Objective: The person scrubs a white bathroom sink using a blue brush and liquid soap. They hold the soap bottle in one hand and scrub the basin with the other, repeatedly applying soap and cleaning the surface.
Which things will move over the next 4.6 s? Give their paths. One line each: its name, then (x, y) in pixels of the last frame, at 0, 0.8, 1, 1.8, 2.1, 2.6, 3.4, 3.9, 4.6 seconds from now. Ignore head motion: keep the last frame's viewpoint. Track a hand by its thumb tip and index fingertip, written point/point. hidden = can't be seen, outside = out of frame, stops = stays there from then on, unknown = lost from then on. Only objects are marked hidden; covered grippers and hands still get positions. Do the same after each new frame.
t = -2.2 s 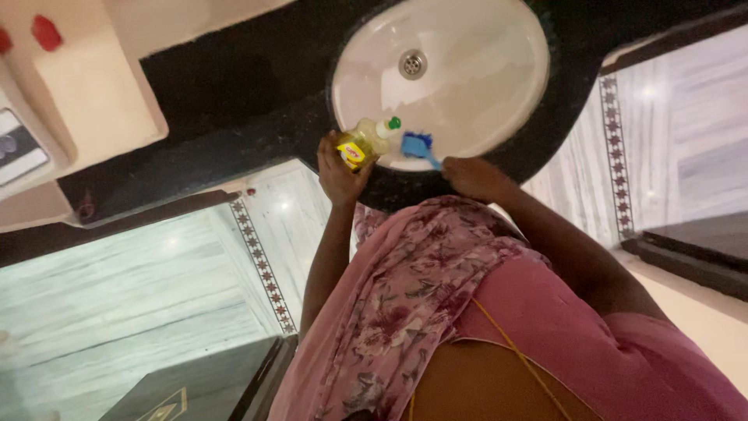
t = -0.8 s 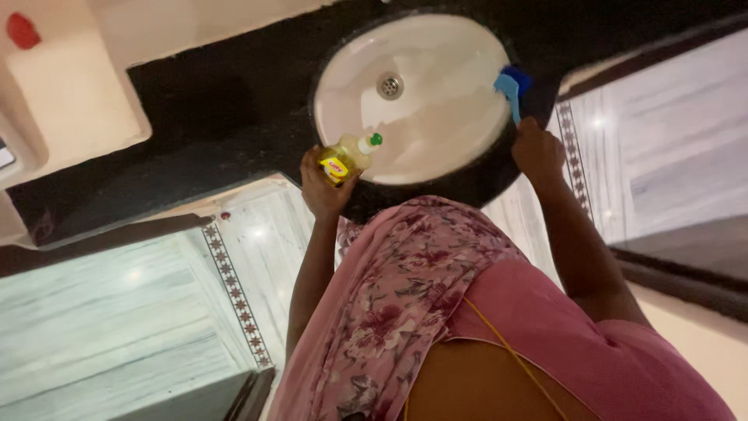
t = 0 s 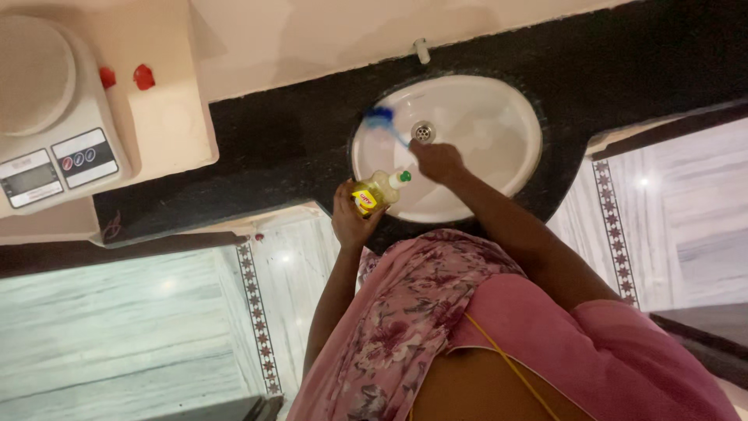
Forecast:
blue scrub brush: (388, 125) (459, 95) (375, 148) (466, 109) (433, 120) (387, 145) (387, 143) (458, 111) (498, 136)
right hand: (423, 154)/(419, 147) (456, 132)/(454, 133) (403, 174)/(401, 173) (487, 125)/(484, 121) (450, 134)/(449, 137) (422, 156)/(419, 153) (424, 151)/(416, 148) (469, 122)/(471, 126) (514, 135)/(520, 136)

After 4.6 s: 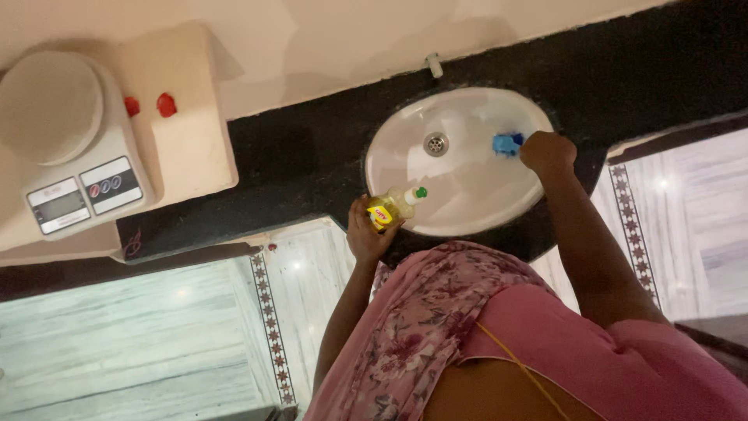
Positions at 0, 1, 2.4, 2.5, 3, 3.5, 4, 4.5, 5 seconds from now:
blue scrub brush: (510, 145) (483, 130) (515, 191) (549, 157) (549, 187) (501, 220) (447, 218) (473, 197) (506, 171)
right hand: (526, 143)/(533, 144) (495, 149)/(493, 144) (544, 200)/(543, 209) (568, 178)/(569, 184) (572, 202)/(579, 203) (533, 230)/(542, 236) (481, 228)/(481, 231) (487, 219)/(491, 218) (505, 197)/(514, 202)

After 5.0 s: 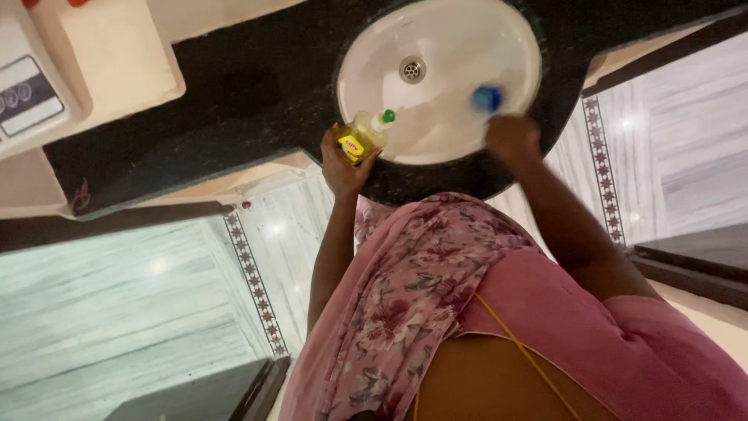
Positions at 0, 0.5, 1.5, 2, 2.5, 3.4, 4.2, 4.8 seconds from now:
blue scrub brush: (489, 103) (479, 90) (410, 97) (383, 101) (440, 53) (401, 143) (420, 151) (377, 68)
yellow liquid soap bottle: (362, 137) (362, 140) (366, 137) (367, 138) (363, 135) (361, 137) (339, 143) (345, 146)
left hand: (378, 150)/(334, 127) (379, 152)/(340, 130) (379, 148)/(336, 125) (380, 150)/(339, 126) (380, 149)/(334, 125) (377, 152)/(331, 128) (363, 155)/(317, 135) (368, 158)/(322, 137)
right hand: (487, 131)/(495, 138) (476, 111)/(482, 112) (423, 114)/(425, 121) (405, 130)/(406, 129) (444, 77)/(449, 89) (442, 156)/(445, 155) (461, 146)/(457, 152) (412, 97)/(409, 96)

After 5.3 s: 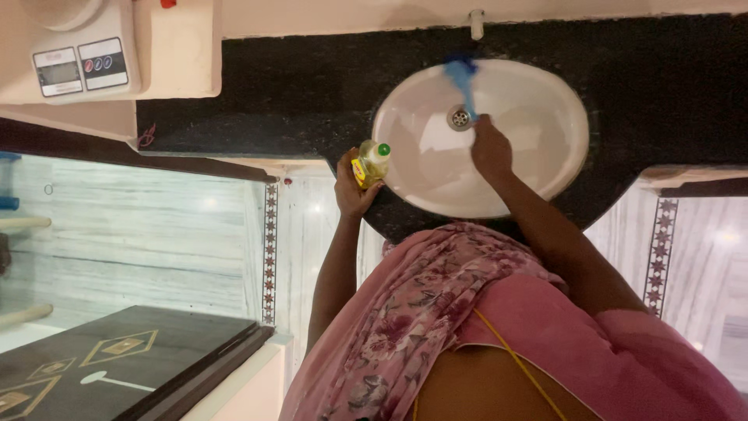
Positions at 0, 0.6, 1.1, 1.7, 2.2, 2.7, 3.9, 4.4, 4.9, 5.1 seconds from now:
blue scrub brush: (464, 84) (414, 111) (518, 90) (458, 87) (402, 123) (443, 96) (524, 116) (421, 153) (493, 84) (535, 91)
right hand: (480, 131)/(480, 126) (448, 145)/(439, 136) (492, 129)/(486, 130) (477, 121)/(479, 121) (431, 152)/(433, 149) (477, 107)/(477, 105) (541, 114)/(554, 123) (438, 157)/(447, 158) (527, 103)/(528, 106) (563, 115)/(566, 119)

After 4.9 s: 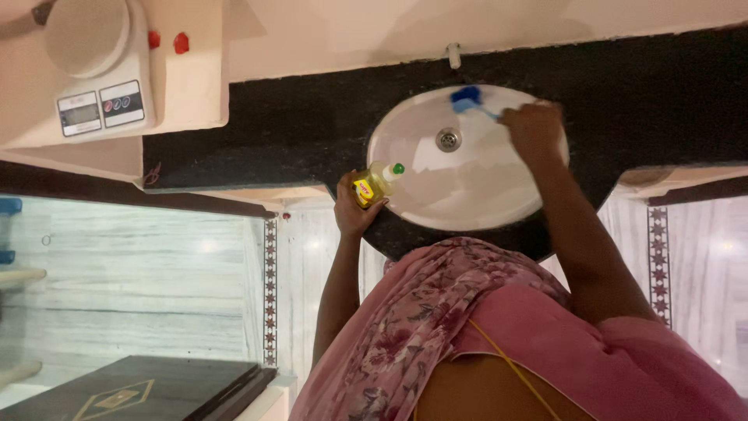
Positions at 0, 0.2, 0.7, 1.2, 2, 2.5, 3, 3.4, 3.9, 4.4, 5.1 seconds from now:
blue scrub brush: (473, 104) (513, 108) (407, 142) (494, 117) (488, 130) (407, 154) (544, 153) (468, 125) (522, 154) (499, 122) (563, 146)
right hand: (506, 119)/(508, 122) (540, 128)/(544, 132) (440, 152)/(439, 150) (533, 134)/(531, 130) (508, 154)/(510, 155) (441, 168)/(440, 166) (560, 158)/(573, 156) (486, 142)/(483, 141) (533, 172)/(545, 173) (515, 145)/(514, 143) (578, 172)/(582, 175)

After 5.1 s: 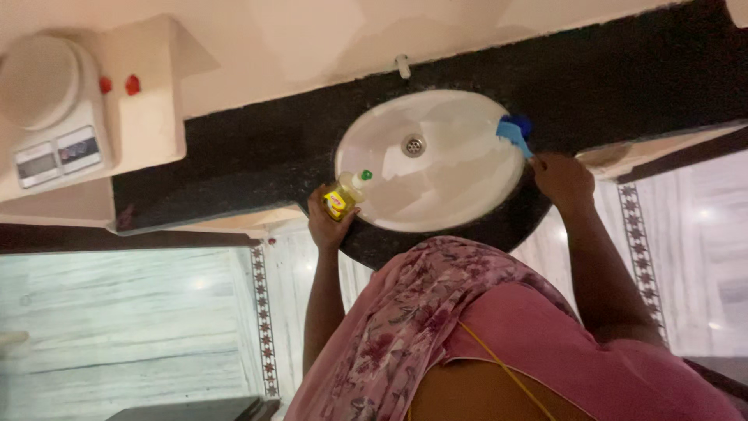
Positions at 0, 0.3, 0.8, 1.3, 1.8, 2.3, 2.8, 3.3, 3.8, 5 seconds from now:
blue scrub brush: (515, 136) (481, 202) (478, 219) (456, 197) (454, 197) (501, 148) (470, 163) (463, 160) (432, 168) (422, 137)
right hand: (532, 158)/(538, 160) (511, 206)/(513, 215) (511, 221)/(519, 230) (486, 213)/(476, 204) (494, 188)/(490, 192) (527, 162)/(527, 162) (480, 190)/(482, 188) (471, 189)/(469, 186) (447, 201)/(441, 190) (434, 163)/(431, 153)

